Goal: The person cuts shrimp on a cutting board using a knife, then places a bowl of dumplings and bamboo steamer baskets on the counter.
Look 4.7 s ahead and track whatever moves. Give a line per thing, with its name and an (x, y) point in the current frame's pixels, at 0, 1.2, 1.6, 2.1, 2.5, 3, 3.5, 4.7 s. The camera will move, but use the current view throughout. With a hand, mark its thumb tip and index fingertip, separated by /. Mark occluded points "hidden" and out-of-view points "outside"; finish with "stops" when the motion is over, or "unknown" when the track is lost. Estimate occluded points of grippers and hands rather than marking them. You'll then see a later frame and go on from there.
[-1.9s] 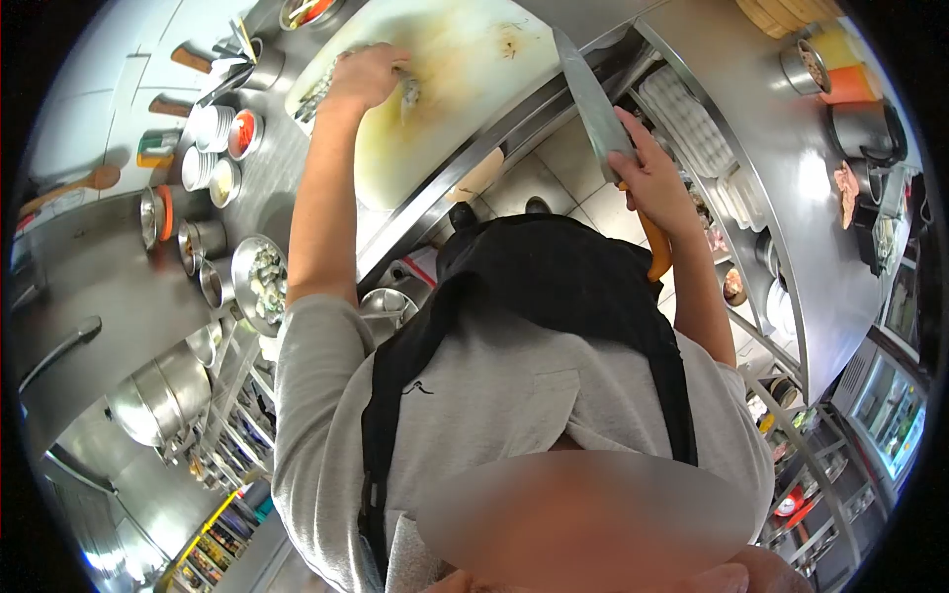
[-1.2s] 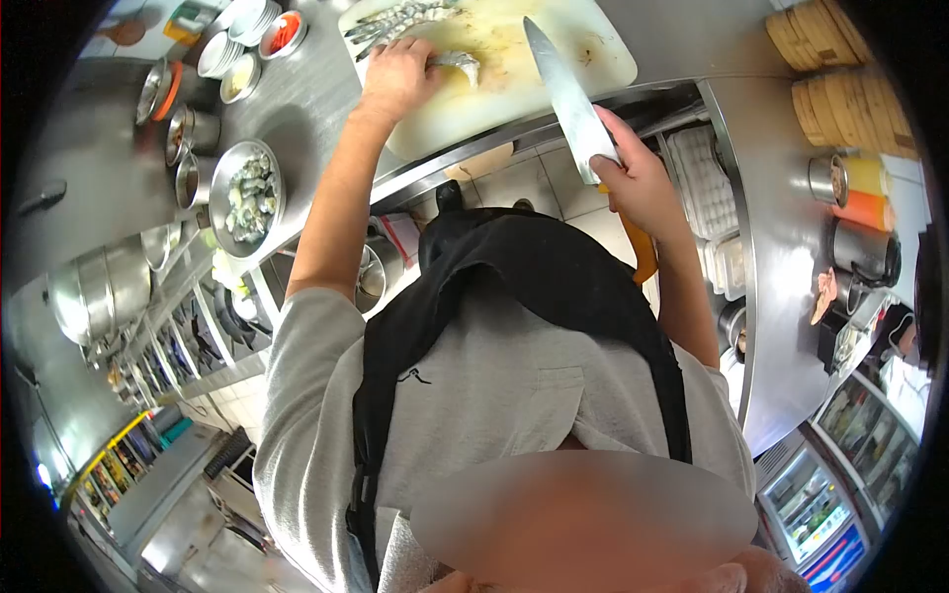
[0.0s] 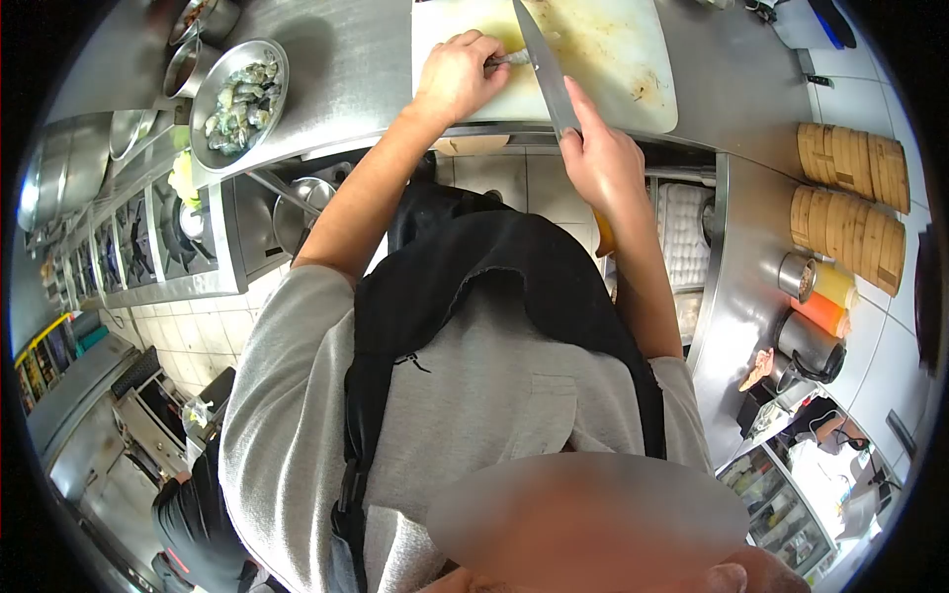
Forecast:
chef's knife with orange handle: (560, 107) (536, 101) (538, 91) (544, 91) (551, 114) (537, 90) (545, 81) (550, 106)
raw peeled shrimp: (517, 58) (534, 56) (537, 54) (540, 57) (540, 56) (537, 54) (525, 58) (540, 55)
left hand: (502, 63)/(496, 56) (505, 70)/(501, 63) (503, 72)/(500, 62) (507, 68)/(505, 59) (509, 67)/(505, 60) (508, 70)/(505, 60) (507, 70)/(505, 59) (516, 69)/(515, 59)
right hand: (574, 133)/(574, 81) (555, 133)/(549, 81) (554, 126)/(552, 76) (561, 124)/(557, 75) (569, 155)/(567, 102) (553, 123)/(551, 74) (560, 115)/(560, 65) (566, 145)/(565, 94)

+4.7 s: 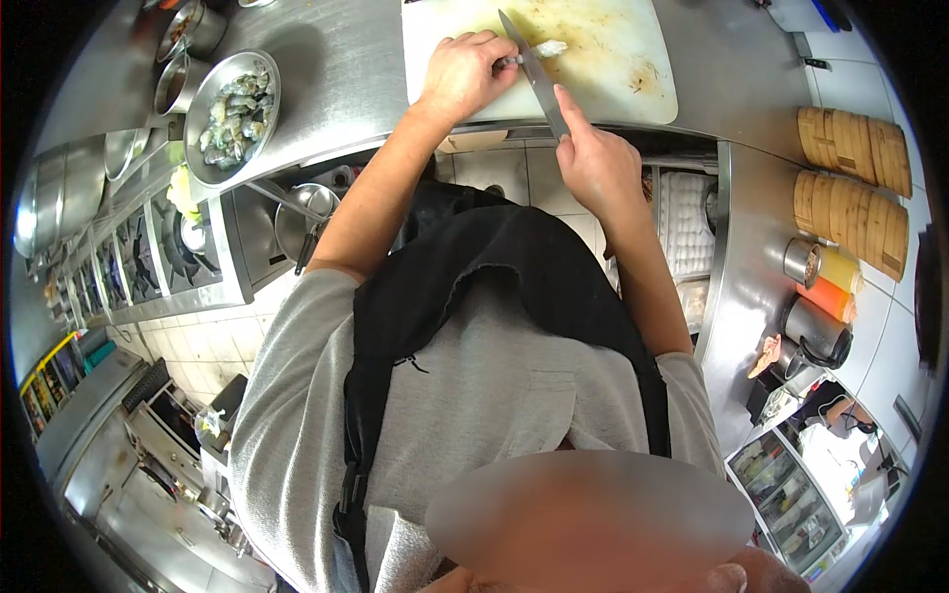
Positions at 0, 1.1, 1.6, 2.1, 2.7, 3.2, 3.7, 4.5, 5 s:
chef's knife with orange handle: (549, 104) (562, 115) (555, 102) (558, 89) (570, 116) (564, 101) (568, 78) (580, 124) (592, 100)
left hand: (512, 66)/(510, 56) (517, 63)/(514, 53) (519, 65)/(515, 55) (517, 63)/(511, 55) (525, 60)/(522, 50) (526, 63)/(524, 52) (525, 64)/(525, 55) (541, 64)/(537, 52) (540, 64)/(535, 53)
right hand: (567, 143)/(562, 91) (583, 160)/(577, 106) (574, 146)/(572, 93) (578, 129)/(573, 75) (591, 163)/(586, 108) (588, 147)/(580, 92) (587, 113)/(585, 62) (600, 167)/(598, 117) (608, 140)/(608, 90)

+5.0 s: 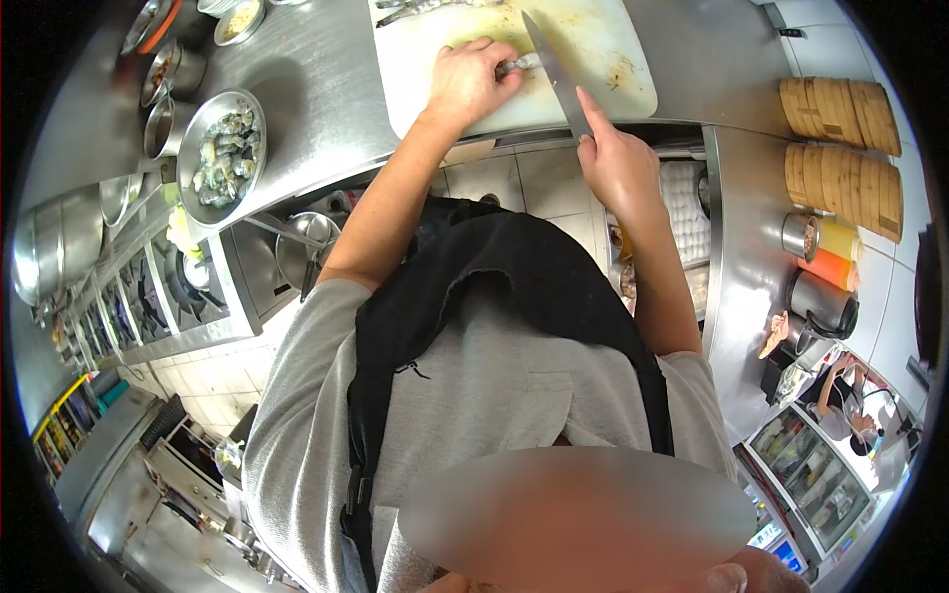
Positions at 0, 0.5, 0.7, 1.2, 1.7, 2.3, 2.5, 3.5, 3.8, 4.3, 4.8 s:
chef's knife with orange handle: (569, 104) (569, 117) (572, 130) (564, 108) (593, 133) (611, 143) (614, 128) (603, 127) (605, 127) (598, 137) (562, 149)
raw peeled shrimp: hidden hidden hidden hidden hidden hidden hidden hidden (229, 70) (511, 52) (508, 49)
left hand: (515, 73)/(509, 63) (524, 71)/(517, 57) (525, 70)/(519, 58) (525, 69)/(523, 58) (519, 72)/(512, 60) outside outside (207, 135)/(194, 138) (217, 76)/(198, 76) (495, 74)/(488, 56) (504, 61)/(491, 52)
right hand: (590, 142)/(584, 92) (591, 160)/(586, 109) (596, 177)/(591, 126) (586, 147)/(578, 97) (603, 163)/(603, 120) (619, 174)/(623, 131) (627, 162)/(629, 113) (614, 158)/(617, 107) (614, 161)/(622, 114) (610, 165)/(618, 122) (573, 177)/(574, 134)

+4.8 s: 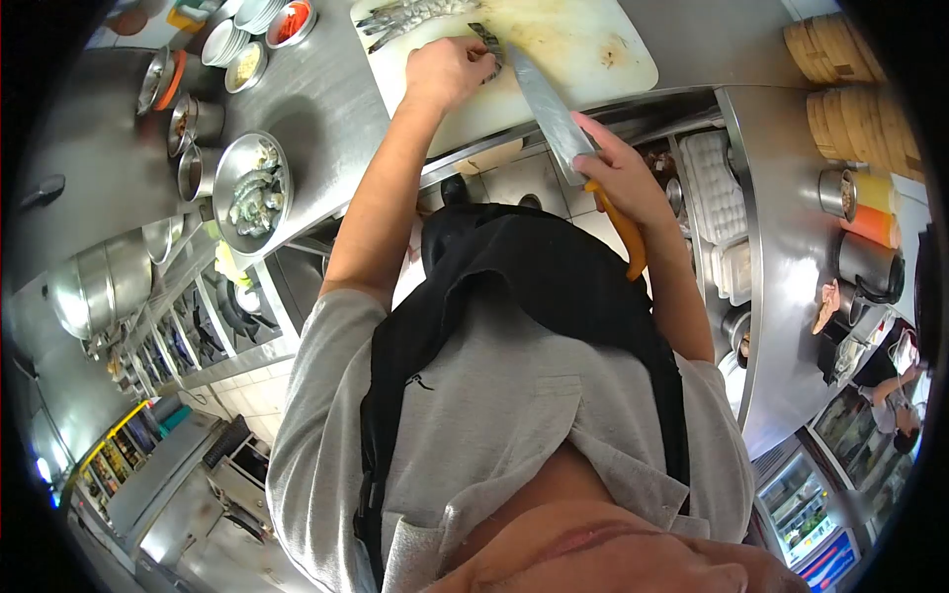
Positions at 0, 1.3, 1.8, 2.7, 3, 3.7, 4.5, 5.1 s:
chef's knife with orange handle: (564, 136) (563, 166) (589, 183) (644, 167) (671, 184) (619, 163) (585, 160) (594, 164)
raw peeled shrimp: (494, 49) (490, 60) (491, 52) (528, 9) (528, 9) (504, 57) (489, 56) (489, 59)
left hand: (492, 62)/(480, 56) (489, 61)/(476, 62) (499, 78)/(484, 69) (564, 47)/(560, 46) (579, 39)/(593, 30) (503, 70)/(482, 57) (485, 46)/(469, 42) (465, 47)/(468, 39)
right hand: (578, 163)/(574, 119) (583, 200)/(572, 151) (612, 220)/(600, 166) (650, 198)/(657, 152) (671, 219)/(682, 176) (638, 198)/(632, 142) (600, 182)/(590, 132) (606, 198)/(597, 146)

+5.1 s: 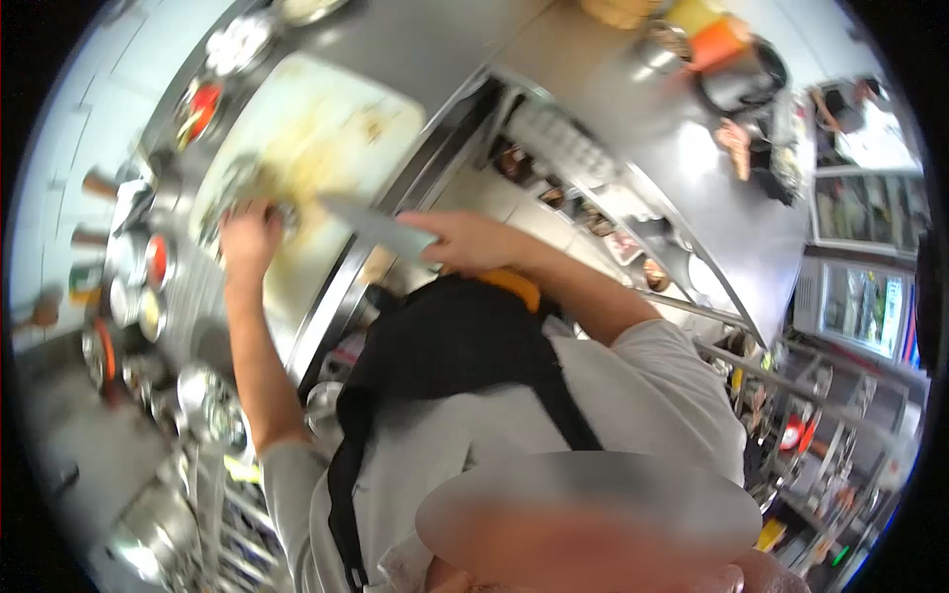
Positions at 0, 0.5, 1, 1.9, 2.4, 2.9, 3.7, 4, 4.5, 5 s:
chef's knife with orange handle: (403, 239) (380, 203) (348, 219) (338, 242) (326, 239) (319, 227) (322, 233) (318, 232) (310, 223) (326, 225)
raw peeled shrimp: (285, 216) (291, 202) (274, 229) (272, 231) (271, 231) (277, 233) (275, 222) (274, 224) (276, 236) (279, 231)
left hand: (270, 215)/(268, 205) (284, 228)/(279, 221) (285, 237)/(278, 235) (289, 241)/(282, 240) (290, 242)/(283, 242) (292, 236)/(285, 233) (292, 235)/(285, 230) stops
right hand: (427, 259)/(399, 220) (418, 223)/(395, 192) (388, 233)/(359, 205) (382, 248)/(348, 228) (363, 247)/(332, 224) (352, 233)/(323, 211) (359, 241)/(327, 218) (353, 240)/(324, 218) (338, 228)/(310, 206) (367, 236)/(337, 214)

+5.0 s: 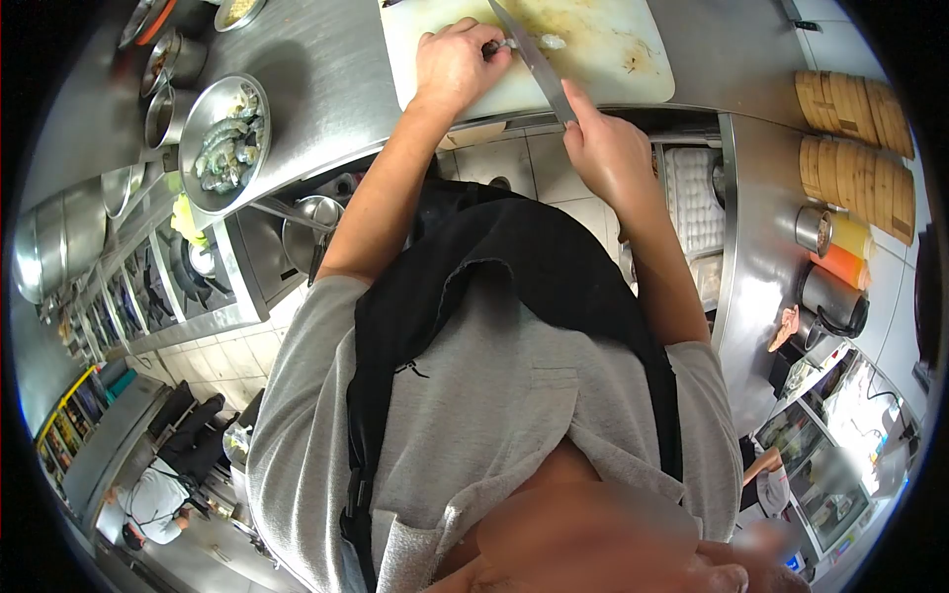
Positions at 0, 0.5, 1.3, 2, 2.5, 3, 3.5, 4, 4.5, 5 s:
chef's knife with orange handle: (550, 85) (543, 79) (550, 62) (550, 73) (551, 65) (559, 77) (557, 75) (562, 59) (573, 83) (567, 74)
raw peeled shrimp: (513, 43) (530, 36) (519, 35) (524, 32) (522, 35) (523, 34) (526, 34) (527, 34) (532, 29) (534, 29)
left hand: (504, 52)/(497, 42) (505, 51)/(498, 43) (511, 47)/(503, 41) (510, 47)/(504, 37) (510, 48)/(505, 40) (518, 45)/(509, 34) (518, 46)/(515, 35) (526, 45)/(517, 28) (525, 39)/(520, 29) (526, 37)/(523, 32)
right hand: (576, 130)/(569, 87) (566, 118)/(561, 77) (570, 95)/(566, 53) (573, 115)/(566, 71) (571, 100)/(566, 60) (584, 116)/(578, 72) (582, 118)/(577, 77) (581, 93)/(576, 51) (597, 127)/(594, 86) (590, 110)/(584, 70)

